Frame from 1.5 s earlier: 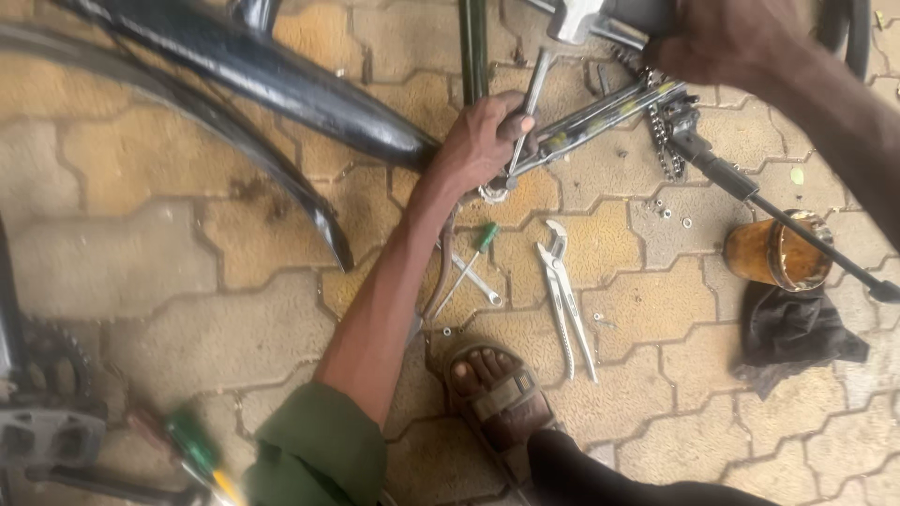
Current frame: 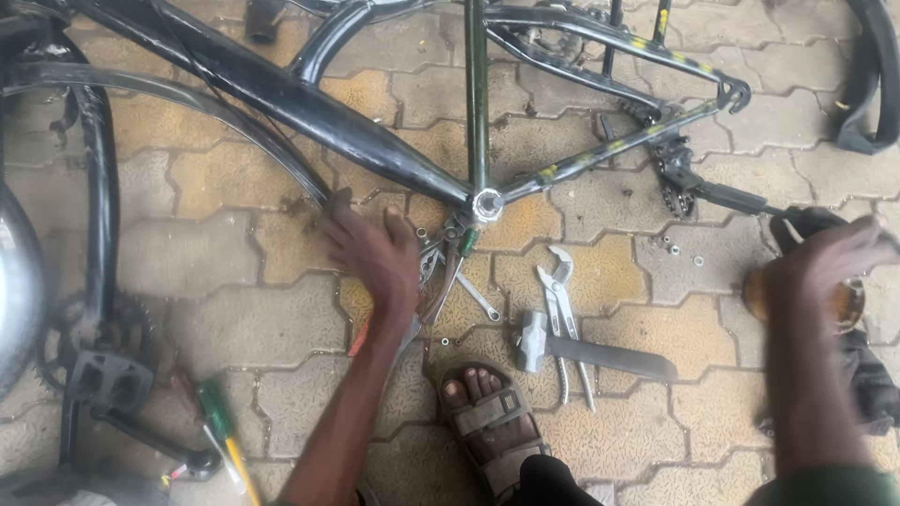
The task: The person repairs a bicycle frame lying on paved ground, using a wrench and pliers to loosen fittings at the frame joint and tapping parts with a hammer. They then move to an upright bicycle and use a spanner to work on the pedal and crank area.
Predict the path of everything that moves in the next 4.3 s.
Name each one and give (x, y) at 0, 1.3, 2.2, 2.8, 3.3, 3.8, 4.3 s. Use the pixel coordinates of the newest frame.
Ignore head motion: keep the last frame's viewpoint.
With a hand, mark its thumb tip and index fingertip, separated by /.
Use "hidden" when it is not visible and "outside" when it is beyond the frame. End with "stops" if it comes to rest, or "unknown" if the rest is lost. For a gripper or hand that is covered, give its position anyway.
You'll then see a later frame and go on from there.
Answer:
steel hammer with dark handle: (560, 347) (560, 347) (560, 347) (560, 347) (550, 335) (552, 373) (552, 373)
silver slip-joint pliers: (560, 309) (560, 309) (560, 309) (560, 309) (552, 335) (562, 403) (562, 403)
red-handled pliers: (419, 274) (419, 274) (419, 274) (419, 274) (390, 309) (426, 278) (413, 290)
silver ring spanner: (467, 284) (467, 284) (467, 284) (467, 284) (467, 284) (467, 284) (442, 259)
long flat steel wrench: (405, 342) (405, 342) (405, 342) (405, 342) (384, 377) (362, 416) (350, 439)
brown-handled cutting pliers: (447, 253) (447, 253) (447, 253) (447, 253) (449, 246) (437, 285) (419, 336)
left hand: (394, 213)/(353, 192) (273, 244)/(249, 228) (320, 220)/(302, 209) (286, 243)/(279, 243) (462, 285)/(423, 242) (434, 311)/(420, 274) (418, 369)/(387, 293)
right hand: (869, 216)/(860, 219) (508, 137)/(505, 114) (612, 342)/(603, 321) (525, 298)/(563, 260) (570, 324)/(582, 311) (597, 333)/(595, 338) (474, 316)/(456, 273)

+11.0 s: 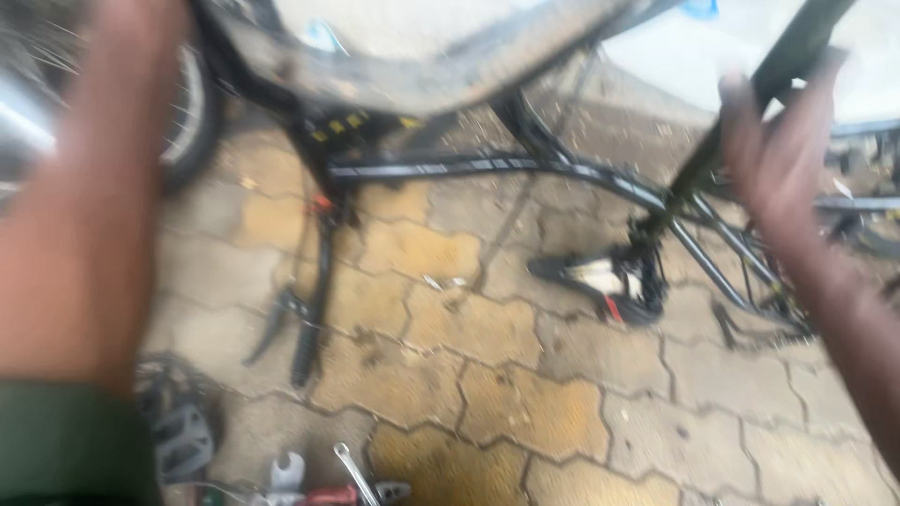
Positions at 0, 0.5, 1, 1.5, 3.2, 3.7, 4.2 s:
black bicycle frame: (541, 91) (542, 59) (567, 51) (493, 54) hidden (492, 76) (492, 76)
silver ring spanner: (356, 475) (356, 475) (356, 475) (356, 475) (356, 475) (356, 475) outside
right hand: (727, 87)/(798, 51) (520, 235)/(497, 248) outside outside (446, 255)/(441, 230) outside/(397, 472) outside/(390, 466)

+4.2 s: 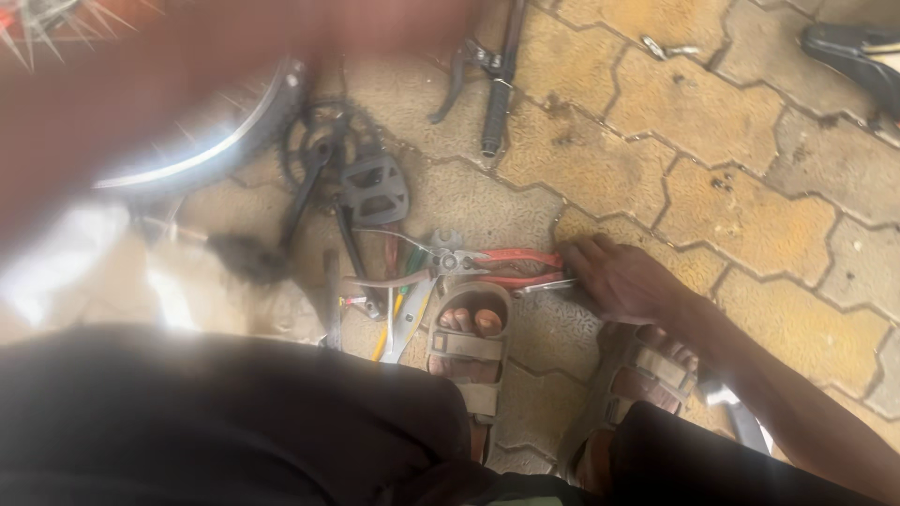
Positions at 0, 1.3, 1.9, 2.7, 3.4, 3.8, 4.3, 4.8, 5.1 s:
red-handled pliers: (527, 264) (368, 249) hidden hidden hidden hidden hidden hidden hidden
silver ring spanner: (548, 285) (402, 209) (492, 144) outside outside outside outside outside outside
left hand: (447, 141)/(457, 84) (369, 267)/(379, 265) (354, 274)/(348, 270) (593, 5)/outside outside outside outside outside outside
right hand: (565, 291)/(562, 248) (458, 227)/(444, 206) (613, 123)/(594, 116) outside outside outside outside outside outside

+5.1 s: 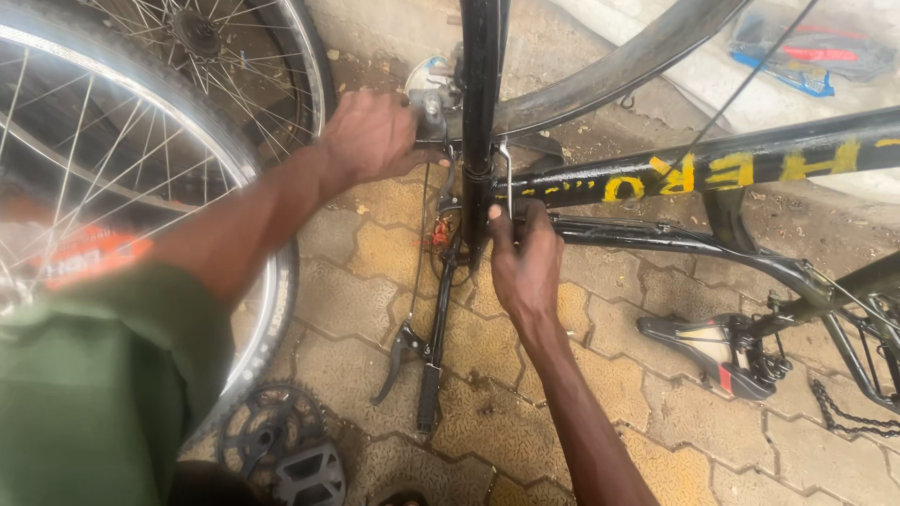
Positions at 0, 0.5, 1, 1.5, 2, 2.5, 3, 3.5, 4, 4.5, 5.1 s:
silver ring spanner: (509, 190) (509, 195) (520, 199) (510, 200) (522, 194) (509, 196) (532, 204) (513, 193) stops
left hand: (443, 168)/(408, 129) (416, 151)/(398, 130) (411, 136)/(401, 131) (401, 143)/(401, 131) (432, 162)/(407, 132) (427, 162)/(403, 137) (446, 167)/(420, 114) (445, 167)/(412, 143) (444, 167)/(411, 136) (440, 162)/(410, 119) (446, 160)/(418, 118)
right hand: (500, 208)/(502, 216) (504, 216)/(509, 216) (513, 231)/(522, 204) (504, 224)/(504, 230) (516, 225)/(519, 217) (500, 220)/(506, 219) (508, 226)/(508, 223) (502, 220)/(505, 225) stops

